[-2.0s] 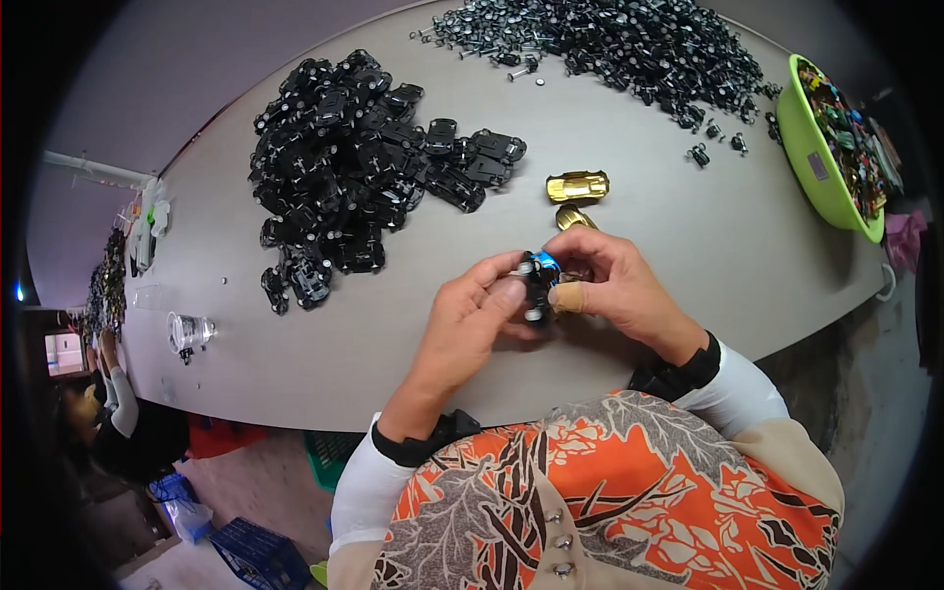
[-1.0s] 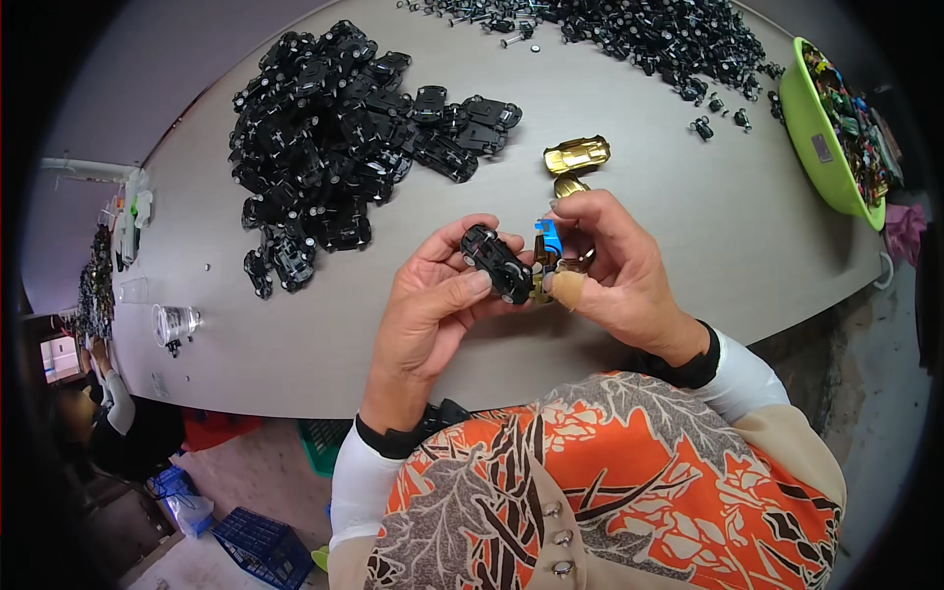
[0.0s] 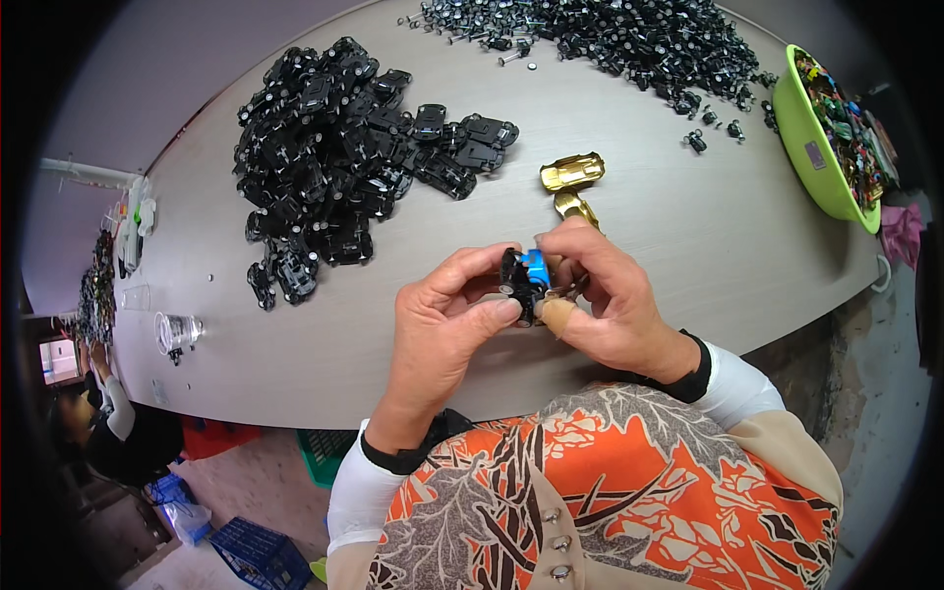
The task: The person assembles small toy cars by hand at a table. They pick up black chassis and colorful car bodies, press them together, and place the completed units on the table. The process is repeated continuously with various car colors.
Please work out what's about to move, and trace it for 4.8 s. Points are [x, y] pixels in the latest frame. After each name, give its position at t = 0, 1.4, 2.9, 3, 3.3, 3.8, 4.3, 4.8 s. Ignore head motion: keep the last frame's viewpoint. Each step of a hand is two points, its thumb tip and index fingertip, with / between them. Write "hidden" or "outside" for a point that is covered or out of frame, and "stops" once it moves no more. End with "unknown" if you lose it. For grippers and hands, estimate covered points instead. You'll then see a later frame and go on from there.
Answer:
black toy car chassis: [516, 285] [521, 290] [517, 312] [518, 311] [488, 301] [509, 340] [503, 344] [500, 351]
blue toy car body with gold inside: [537, 276] [528, 282] [545, 304] [546, 304] [520, 320] [525, 327] hidden hidden
left hand: [514, 306]/[511, 248] [520, 308]/[520, 252] [533, 327]/[536, 304] [532, 326]/[535, 300] [488, 299]/[481, 264] [523, 355]/[526, 325] [522, 355]/[523, 340] [520, 362]/[517, 346]
right hand: [546, 301]/[536, 252] [546, 304]/[535, 268] [554, 304]/[546, 296] [554, 302]/[545, 294] [548, 317]/[538, 308] [545, 335]/[548, 329] [530, 344]/[525, 335] [537, 347]/[525, 340]

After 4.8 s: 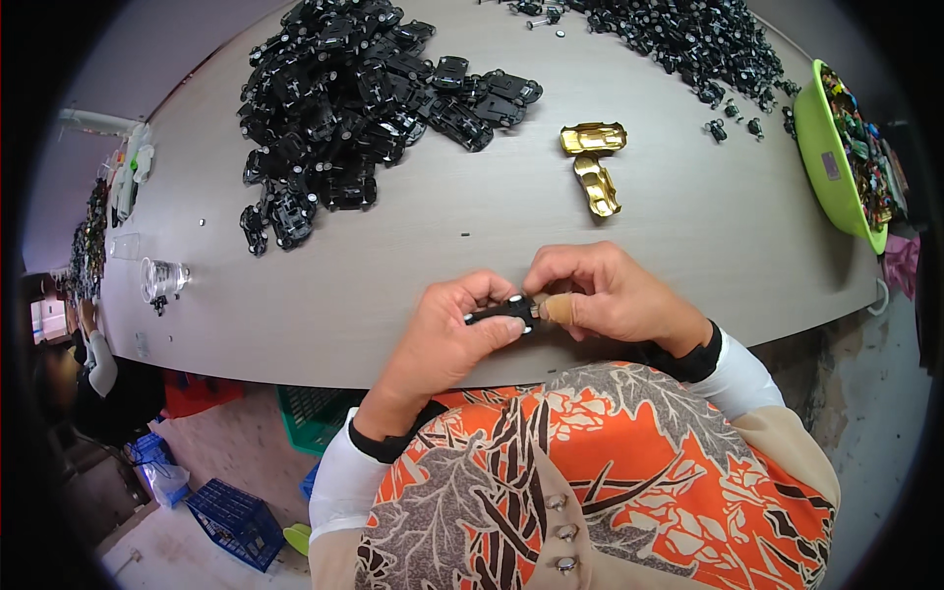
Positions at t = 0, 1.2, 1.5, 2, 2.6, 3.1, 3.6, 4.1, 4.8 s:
black toy car chassis: [462, 127] [462, 127] [471, 146] [506, 235] [524, 235] [517, 234] [518, 226] [508, 228] [513, 235]
multicolored toy car body with gold inside: [596, 187] [578, 176] [566, 175] [546, 223] [544, 215] [541, 224] [540, 223] [572, 215] [571, 222]
left hand: [523, 327]/[521, 310] [439, 172]/[453, 144] [452, 154]/[470, 129] [529, 237]/[519, 205] [520, 231]/[535, 198] [513, 227]/[519, 199] [535, 248]/[525, 204] [504, 242]/[503, 189] [516, 255]/[514, 195]
right hand: [543, 312]/[530, 304] [603, 197]/[618, 190] [587, 192]/[583, 181] [567, 202]/[553, 188] [555, 224]/[549, 186] [557, 242]/[549, 208] [557, 249]/[544, 209] [578, 239]/[576, 175] [574, 245]/[574, 191]

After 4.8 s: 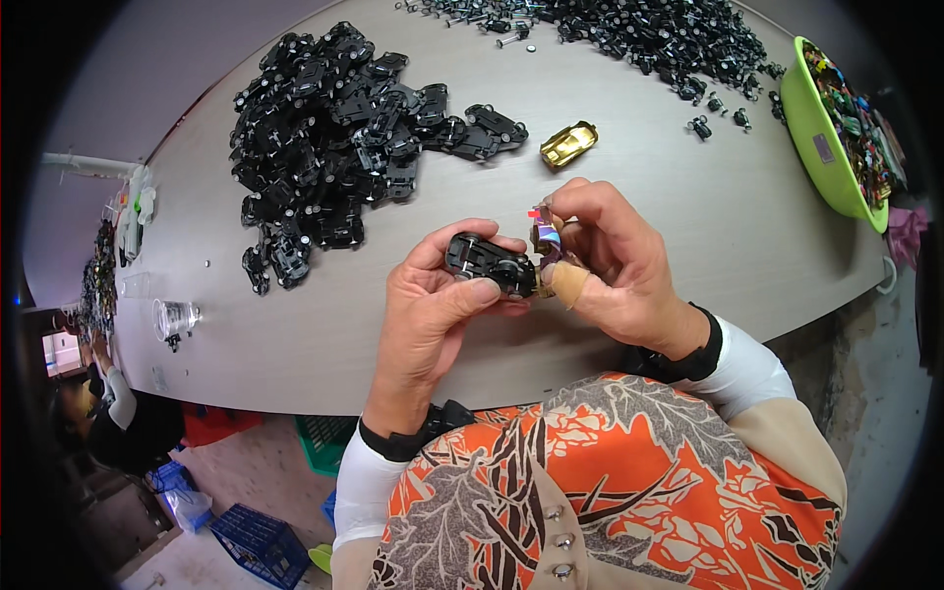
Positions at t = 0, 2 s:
black toy car chassis: [490, 265] [514, 281]
multicolored toy car body with gold inside: [546, 248] [525, 272]
left hand: [495, 285]/[492, 224] [527, 288]/[526, 228]
right hand: [551, 270]/[544, 218] [542, 280]/[535, 253]

